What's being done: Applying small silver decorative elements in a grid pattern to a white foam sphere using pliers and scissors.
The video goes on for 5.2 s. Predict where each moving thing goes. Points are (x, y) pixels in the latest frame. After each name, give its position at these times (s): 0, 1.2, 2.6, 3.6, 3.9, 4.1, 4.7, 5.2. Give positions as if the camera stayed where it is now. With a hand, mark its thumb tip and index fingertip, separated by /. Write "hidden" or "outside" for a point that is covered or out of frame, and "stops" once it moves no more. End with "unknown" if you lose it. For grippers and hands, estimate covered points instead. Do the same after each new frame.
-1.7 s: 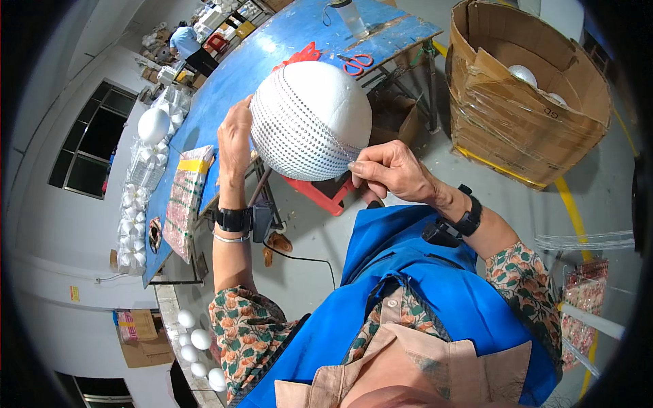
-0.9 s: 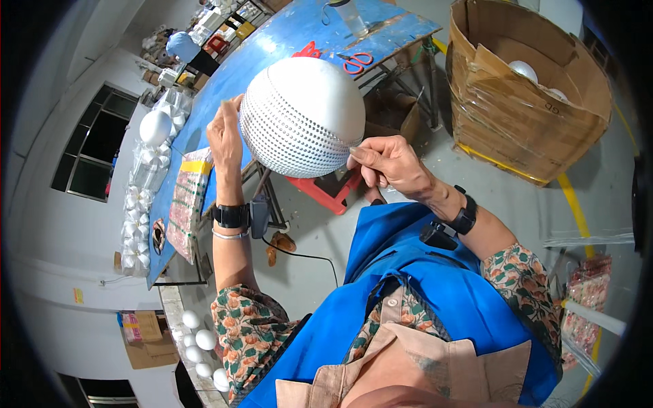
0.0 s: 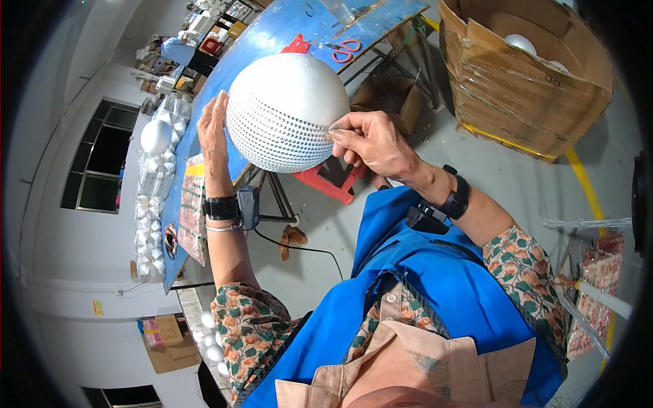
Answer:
white foam sphere with silver studs: (288, 112) (282, 112) (284, 108) (274, 81) (283, 58) (312, 49) (318, 63) (306, 72)
silver rhinestone strip: (328, 131) (327, 126) (310, 111) hidden hidden hidden hidden (348, 70)
left hand: (219, 98)/(228, 95) (216, 99)/(224, 91) (218, 96)/(227, 85) (213, 82)/(230, 67) (279, 37)/(297, 24) (344, 21)/(364, 11) (253, 73)/(255, 64) (242, 76)/(251, 69)
right hand: (330, 132)/(331, 141) (329, 128)/(330, 131) (314, 112)/(330, 122) (306, 83)/(318, 71) (311, 78)/(317, 77) (329, 74)/(337, 75) (364, 65)/(367, 65) (350, 70)/(356, 70)

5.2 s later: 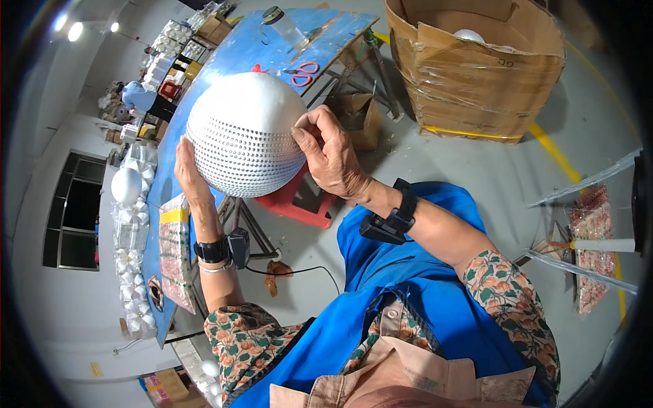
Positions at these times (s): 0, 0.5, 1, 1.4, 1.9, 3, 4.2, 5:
white foam sphere with silver studs: (247, 135) (235, 141) (234, 140) (236, 140) (243, 138) (236, 126) stops
silver rhinestone strip: (292, 131) (274, 141) (274, 138) (272, 138) hidden hidden hidden hidden
left hand: (181, 145)/(190, 133) (169, 151)/(172, 137) (171, 149)/(174, 136) (170, 148)/(177, 134) (174, 144)/(178, 131) (164, 157)/(180, 141) (209, 156)/(173, 172) (214, 163)/(177, 170)
right hand: (294, 132)/(301, 129) (278, 141)/(284, 138) (277, 141)/(286, 137) (275, 141)/(286, 133) (278, 136)/(294, 119) (327, 99)/(337, 96) unknown

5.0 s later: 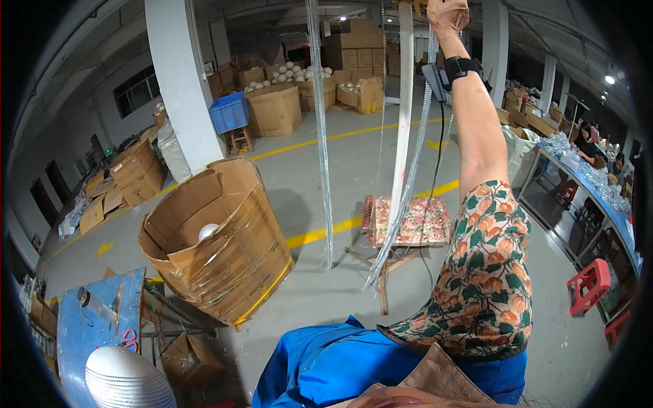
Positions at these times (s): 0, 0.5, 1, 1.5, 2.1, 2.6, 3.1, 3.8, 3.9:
silver rhinestone strip: hidden hidden hidden (299, 114) (285, 60) (301, 228) (240, 293) (263, 360) (265, 360)
left hand: outside outside/(144, 407) (219, 354)/(206, 357) (236, 310)/(228, 312) (242, 266)/(236, 269) (215, 289)/(250, 281) (191, 323)/(198, 308) outside outside
right hand: outside outside outside outside (246, 118)/(251, 111) (255, 307)/(254, 299) (312, 306)/(311, 301) (341, 276)/(340, 272) (340, 274)/(340, 270)

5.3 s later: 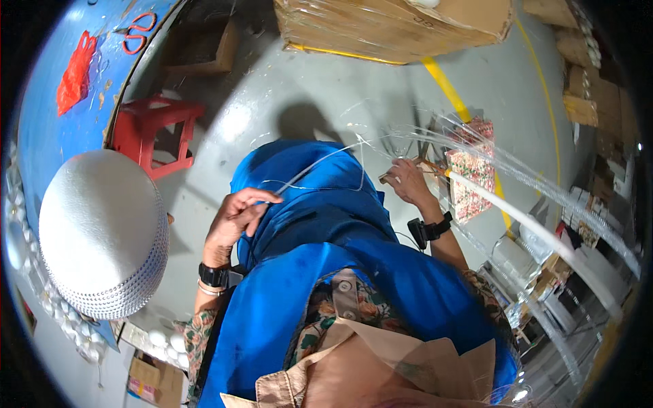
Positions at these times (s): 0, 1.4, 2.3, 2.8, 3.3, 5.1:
white foam sphere with silver studs: (104, 234) (104, 234) (104, 234) (104, 234) (104, 234) (116, 227)
silver rhinestone strip: (324, 158) (380, 136) (404, 137) (400, 123) (354, 138) (200, 260)
left hand: (262, 207)/(272, 199) (321, 216)/(331, 208) (247, 177)/(248, 172) (362, 155)/(361, 125) (329, 136)/(339, 118) (117, 272)/(66, 266)
right hand: (386, 177)/(388, 172) (522, 82)/(512, 79) (567, 94)/(559, 86) (433, 70)/(407, 76) (373, 148)/(359, 156) (215, 263)/(222, 256)

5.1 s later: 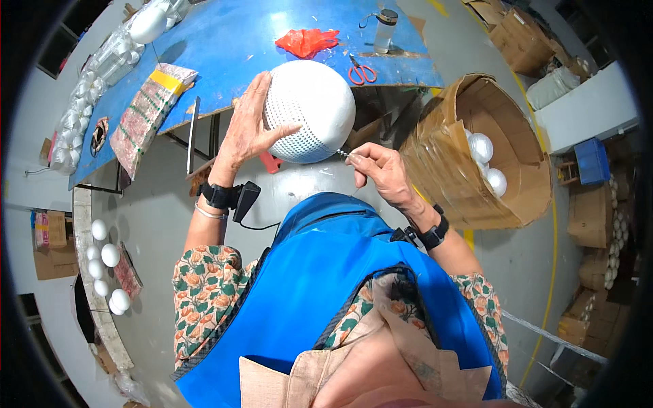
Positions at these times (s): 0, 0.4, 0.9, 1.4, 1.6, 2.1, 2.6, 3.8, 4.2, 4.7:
silver rhinestone strip: (343, 154) (334, 138) (310, 124) (314, 124) (313, 124) (310, 121) (312, 125) (314, 126) (326, 138) (328, 138)
left hand: (290, 116)/(272, 78) (282, 99)/(265, 71) (294, 112)/(283, 73) unknown
right hand: (353, 158)/(347, 166) (338, 140)/(332, 143) (311, 126)/(307, 129) (314, 126)/(313, 132) (314, 125)/(314, 132) (313, 122)/(313, 131) (317, 126)/(311, 131) (317, 128)/(316, 137) (330, 141)/(325, 149) (328, 126)/(317, 142)

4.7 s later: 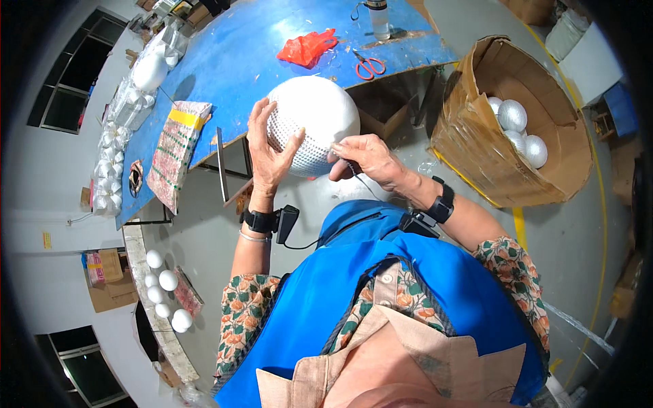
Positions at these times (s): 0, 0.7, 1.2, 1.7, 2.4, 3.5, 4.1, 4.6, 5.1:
white foam sphere with silver studs: (311, 125) (307, 126) (314, 126) (317, 127) (322, 128) (328, 131) (334, 134) stops
silver rhinestone strip: (339, 156) (337, 163) (340, 161) (351, 155) (356, 158) (351, 161) (351, 160) (349, 155) (350, 152)
left hand: (302, 133)/(274, 103) (312, 149)/(279, 121) (299, 121)/(267, 94) (306, 102)/(284, 82) (303, 91)/(297, 93) (314, 124)/(313, 89) (326, 132)/(327, 96) (327, 134)/(328, 99) (330, 137)/(333, 103)
right hand: (336, 145)/(330, 162) (335, 158)/(331, 162) (343, 167)/(340, 171) (355, 164)/(353, 169) (361, 164)/(359, 169) (354, 167)/(352, 174) (353, 168)/(352, 175) (351, 162)/(351, 172) (350, 159)/(349, 168)

